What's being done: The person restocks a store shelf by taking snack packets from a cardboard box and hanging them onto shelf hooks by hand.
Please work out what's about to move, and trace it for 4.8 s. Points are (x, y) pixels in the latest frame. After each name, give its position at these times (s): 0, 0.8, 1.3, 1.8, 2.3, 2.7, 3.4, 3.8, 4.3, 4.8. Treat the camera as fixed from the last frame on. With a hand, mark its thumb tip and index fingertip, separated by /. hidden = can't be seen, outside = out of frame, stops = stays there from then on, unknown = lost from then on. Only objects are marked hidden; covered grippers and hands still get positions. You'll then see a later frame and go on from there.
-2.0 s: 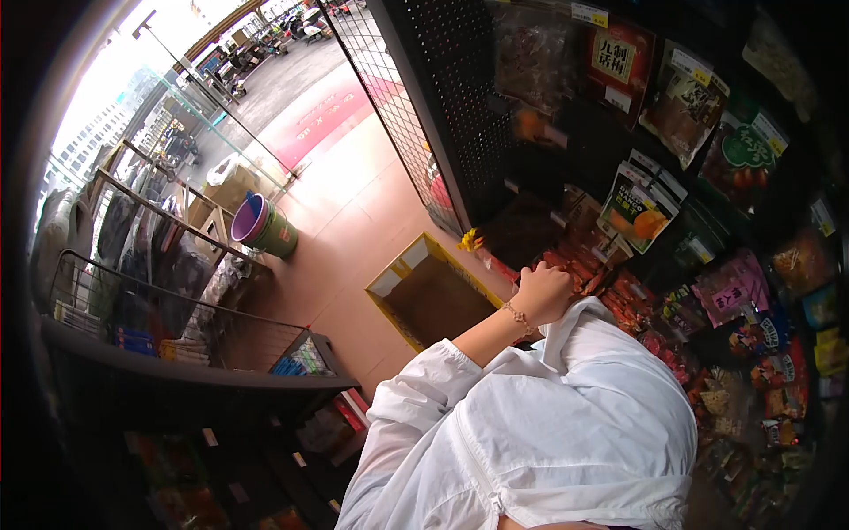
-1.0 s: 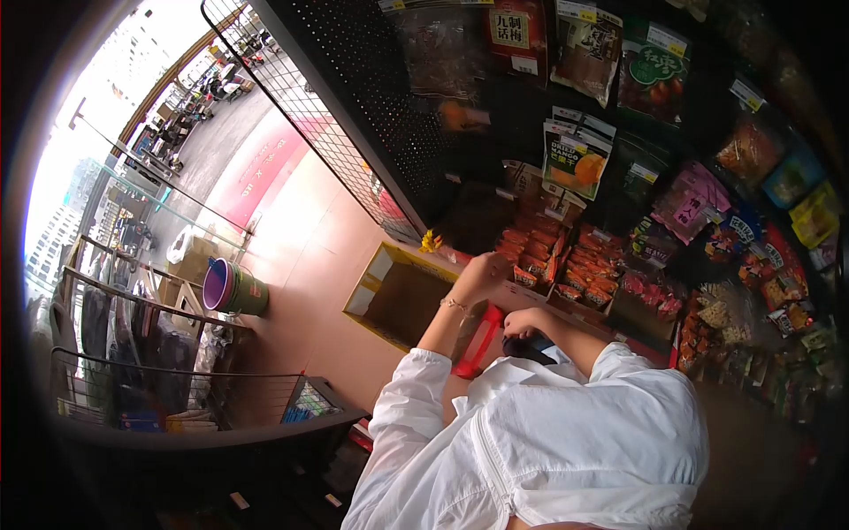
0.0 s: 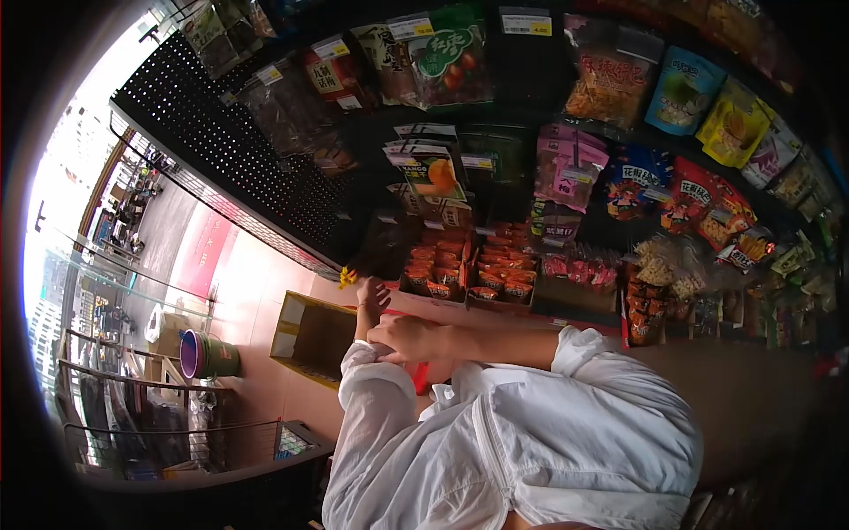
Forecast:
left hand: (374, 278)/(380, 279) (391, 255)/(401, 255) (428, 294)/(433, 298) (367, 256)/(373, 254) (337, 290)/(340, 282) (339, 304)/(343, 295) (393, 319)/(398, 321) (396, 350)/(410, 359) (409, 361)/(415, 361) (423, 350)/(430, 352)
right hand: (384, 361)/(376, 343) (401, 359)/(388, 348) (402, 394)/(397, 388) (400, 357)/(393, 352) (408, 380)/(400, 365) (412, 384)/(405, 373) (410, 391)/(408, 389) (417, 419)/(415, 409) (427, 424)/(429, 418) (430, 425)/(429, 419)

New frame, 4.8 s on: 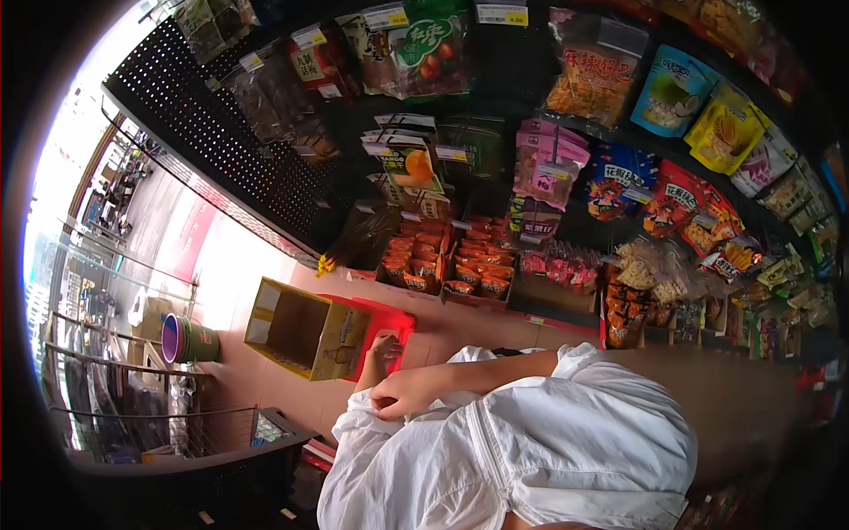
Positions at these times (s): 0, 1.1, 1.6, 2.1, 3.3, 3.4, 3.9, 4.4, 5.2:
yellow cardboard box: (305, 329) (298, 323) (274, 325) (255, 323) (253, 334) (252, 333) (248, 335) (246, 340) (248, 342)
left hand: (390, 341)/(398, 343) (335, 339)/(328, 339) (327, 336)/(323, 337) (326, 337)/(323, 337) (286, 355)/(285, 355) (286, 354)/(286, 355) (284, 355)/(284, 356) (283, 359)/(283, 360) (278, 365)/(279, 362)
right hand: (384, 417)/(384, 412) (516, 269)/(508, 270) (449, 275)/(442, 276) (388, 276)/(382, 277) (337, 299)/(332, 300) (337, 297)/(333, 299) (319, 308)/(315, 311) (315, 309)/(312, 312) (325, 306)/(321, 309)

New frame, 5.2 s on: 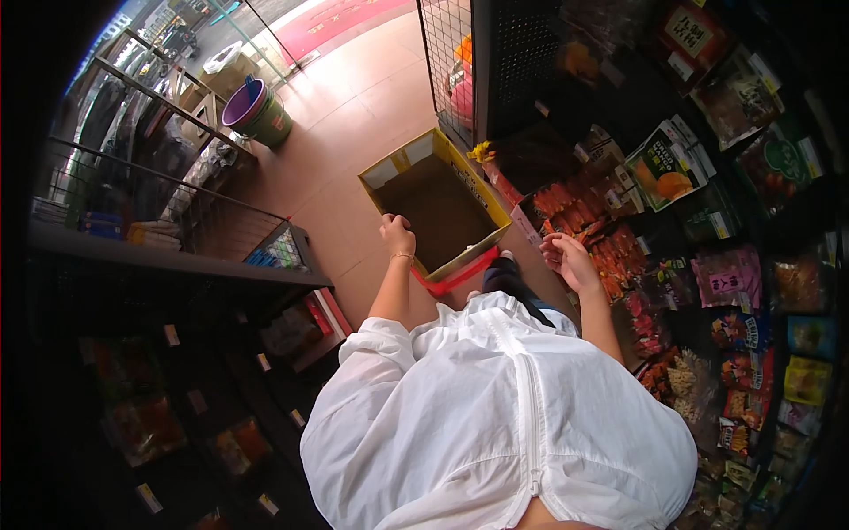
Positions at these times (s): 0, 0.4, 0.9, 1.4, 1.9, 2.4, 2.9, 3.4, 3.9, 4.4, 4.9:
yellow cardboard box: (434, 203) (411, 207) (412, 207) (410, 206) (414, 206) (413, 205) (413, 204) (410, 202) (408, 205) (424, 203) (421, 202)
clear packet of yellow dried fruit: (578, 58) (578, 58) (578, 58) (578, 58) (578, 58) (578, 58) (576, 64) (557, 73) (538, 138) (544, 166) (468, 155)
left hand: (403, 229)/(407, 226) (379, 233)/(385, 231) (384, 232)/(384, 233) (386, 231)/(386, 231) (391, 250)/(360, 238) (396, 254)/(372, 244) (394, 253)/(374, 246) (393, 252)/(377, 248) (391, 253)/(376, 250) (399, 252)/(383, 243) (398, 247)/(381, 238)
right hand: (558, 241)/(550, 239) (563, 246)/(556, 244) (563, 222)/(556, 222) (584, 184)/(578, 181) (613, 99)/(609, 94) (606, 71)/(604, 70) (600, 68)/(599, 70) (586, 62)/(581, 65) (564, 123)/(557, 127) (575, 159)/(569, 159) (508, 141)/(499, 146)

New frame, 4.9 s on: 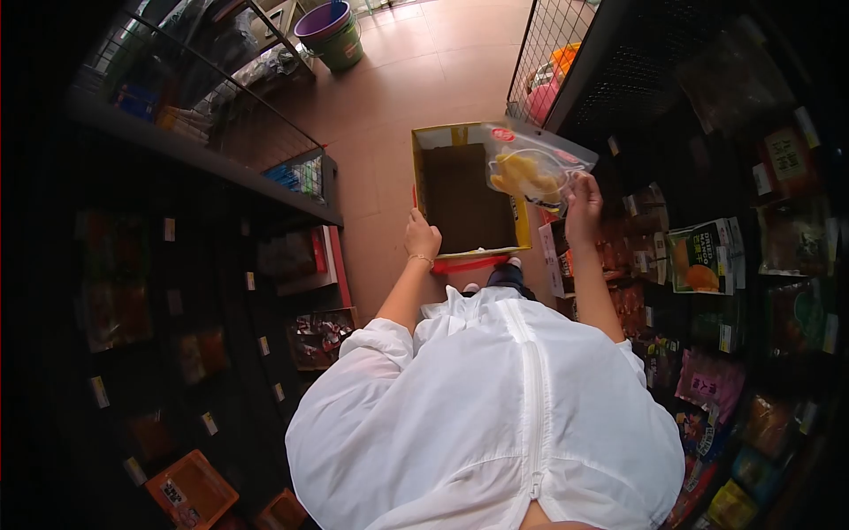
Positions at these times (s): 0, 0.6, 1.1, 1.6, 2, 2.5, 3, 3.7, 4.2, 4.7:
clear packet of yellow dried fruit: (535, 168) (458, 220) (474, 229) (474, 229) (474, 229) (477, 219) (491, 194) (479, 208) stops
left hand: (428, 226)/(415, 210) (430, 227)/(418, 212) (431, 226)/(416, 211) (438, 224)/(438, 204) (471, 238)/(462, 235) (467, 207)/(467, 206) (513, 222)/(515, 225) (439, 235)/(430, 215) (468, 270)/(474, 239) (464, 271)/(474, 244)
right hand: (582, 177)/(571, 177) (489, 205)/(482, 206) (516, 225)/(510, 218) (547, 257)/(540, 252) (580, 347)/(578, 341) (561, 360)/(557, 357) (520, 255)/(527, 230) (521, 270)/(522, 239) (516, 279)/(520, 245) (556, 274)/(556, 260)

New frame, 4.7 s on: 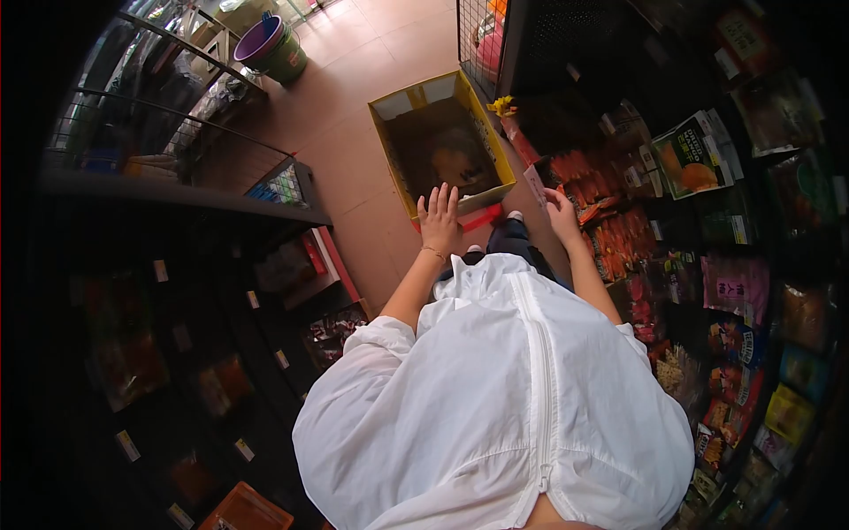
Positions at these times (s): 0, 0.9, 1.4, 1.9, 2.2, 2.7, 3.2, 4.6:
green dried mango packet: (688, 159) (696, 160) (689, 157) (669, 160) (671, 164) (611, 153) (548, 138) (462, 145)
left hand: (453, 222)/(454, 191) (460, 211)/(460, 198) (462, 210)/(462, 199) (461, 208)/(459, 200) (468, 207)/(460, 201) (496, 183)/(490, 176) (510, 169)/(503, 159) (471, 160)/(470, 163)
right hand: (548, 202)/(543, 188) (685, 195)/(688, 195) (699, 169)/(701, 170) (697, 171)/(690, 167) (690, 172)/(684, 168) (640, 157)/(629, 153) (589, 144)/(577, 142) (617, 214)/(608, 214)

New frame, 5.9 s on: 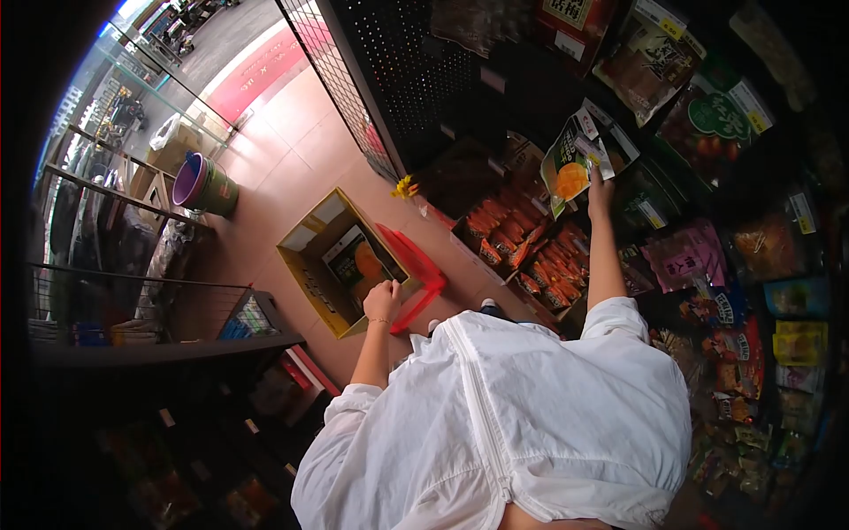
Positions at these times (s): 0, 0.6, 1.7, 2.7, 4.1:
green dried mango packet: (573, 163) (539, 191) (345, 283) (363, 262) (363, 262)
green dried mango packet: hidden (596, 149) (596, 149) (596, 149) (575, 165)
left hand: (395, 282)/(391, 292) (395, 281)/(392, 291) (331, 296)/(323, 298) (417, 291)/(403, 283) (408, 294)/(402, 281)
right hand: (594, 165)/(593, 163) (573, 184)/(563, 194) (503, 248)/(494, 250) (528, 251)/(520, 251) (598, 169)/(594, 175)

